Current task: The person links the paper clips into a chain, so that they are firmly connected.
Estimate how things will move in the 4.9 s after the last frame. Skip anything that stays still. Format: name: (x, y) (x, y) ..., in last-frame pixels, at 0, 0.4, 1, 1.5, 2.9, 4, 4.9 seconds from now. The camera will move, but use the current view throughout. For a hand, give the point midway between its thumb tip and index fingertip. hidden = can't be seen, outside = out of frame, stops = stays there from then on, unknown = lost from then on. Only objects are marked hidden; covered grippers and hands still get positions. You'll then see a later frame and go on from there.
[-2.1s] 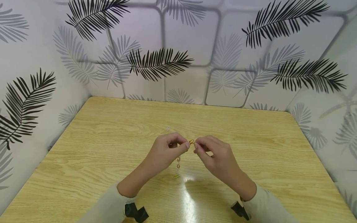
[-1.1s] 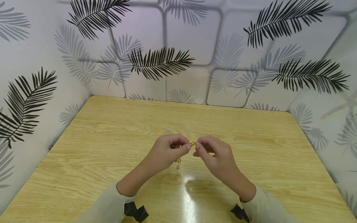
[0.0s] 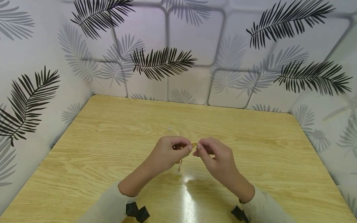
paper clip chain: (181, 162) (183, 161) (183, 162) (181, 163) (180, 163) (178, 159) (195, 158)
right hand: (196, 145) (197, 143) (200, 142) (198, 143) (196, 145) (199, 144) (203, 140)

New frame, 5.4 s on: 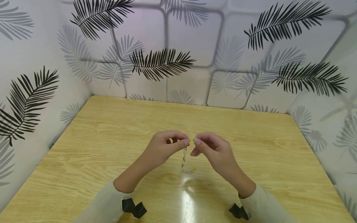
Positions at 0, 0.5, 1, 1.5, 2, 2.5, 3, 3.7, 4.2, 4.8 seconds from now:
paper clip chain: (184, 159) (166, 160) (162, 160) (162, 160) (162, 159) (162, 160) (164, 160) (174, 158) (177, 159) (178, 159)
yellow paper clip: (191, 141) (164, 137) (160, 136) (161, 134) (161, 135) (162, 135) (166, 137) (182, 135) (184, 138) (185, 139)
white paper clip: (168, 129) (168, 129) (168, 129) (169, 130) (169, 130) (172, 128) (178, 129) (193, 135) (195, 141) (197, 141)
left hand: (188, 140) (167, 136) (162, 135) (162, 135) (163, 135) (164, 135) (168, 135) (182, 135) (184, 137) (186, 139)
right hand: (195, 140) (180, 132) (171, 126) (172, 127) (171, 127) (173, 125) (179, 125) (194, 134) (198, 139) (194, 140)

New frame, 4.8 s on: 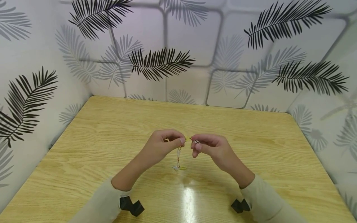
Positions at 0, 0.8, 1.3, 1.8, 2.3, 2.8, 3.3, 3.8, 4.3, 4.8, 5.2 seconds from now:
paper clip chain: (178, 160) (179, 162) (179, 162) (175, 161) (176, 161) (178, 160) (177, 158) (174, 156) (176, 153) (170, 149) (164, 151)
white paper clip: (197, 142) (195, 141) (194, 143) (194, 143) (196, 139) (197, 137) (191, 136) (184, 129) (183, 125) (177, 123) (172, 122)
left hand: (185, 139) (188, 141) (187, 141) (185, 143) (186, 142) (187, 141) (184, 137) (181, 130) (181, 128) (175, 125) (170, 123)
right hand: (193, 140) (196, 139) (194, 141) (194, 142) (198, 138) (198, 136) (193, 134) (187, 128) (187, 124) (181, 122) (167, 134)

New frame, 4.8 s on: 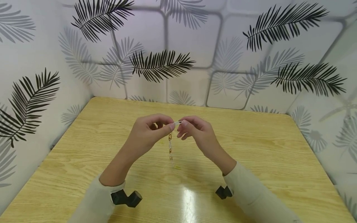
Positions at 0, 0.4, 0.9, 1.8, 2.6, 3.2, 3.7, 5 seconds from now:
paper clip chain: (170, 149) (165, 151) (162, 150) (161, 150) (158, 149) (158, 148) (162, 149) (176, 158)
white paper clip: (177, 123) (173, 122) (169, 120) (170, 121) (165, 120) (166, 120) (170, 123) (188, 136)
yellow paper clip: hidden hidden hidden hidden (163, 141) (176, 130) (185, 132) (196, 138)
left hand: (176, 125) (170, 123) (166, 122) (167, 123) (163, 122) (164, 122) (168, 125) (185, 136)
right hand: (181, 123) (167, 135) (165, 140) (166, 140) (167, 138) (176, 128) (184, 130) (197, 138)

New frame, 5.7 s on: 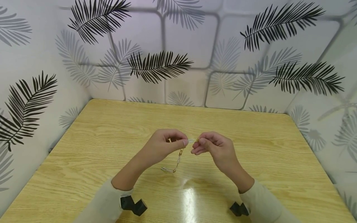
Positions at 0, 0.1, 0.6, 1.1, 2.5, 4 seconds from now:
paper clip chain: (178, 161) (178, 161) (179, 162) (178, 162) (177, 162) (195, 159)
white paper clip: (191, 141) (191, 141) (191, 141) (191, 142) (190, 142) (202, 137)
yellow paper clip: (197, 140) (197, 139) (196, 141) (195, 142) (198, 142) (205, 128)
left hand: (188, 140) (188, 140) (188, 140) (188, 142) (188, 142) (204, 131)
right hand: (198, 139) (198, 139) (197, 139) (197, 140) (199, 139) (206, 127)

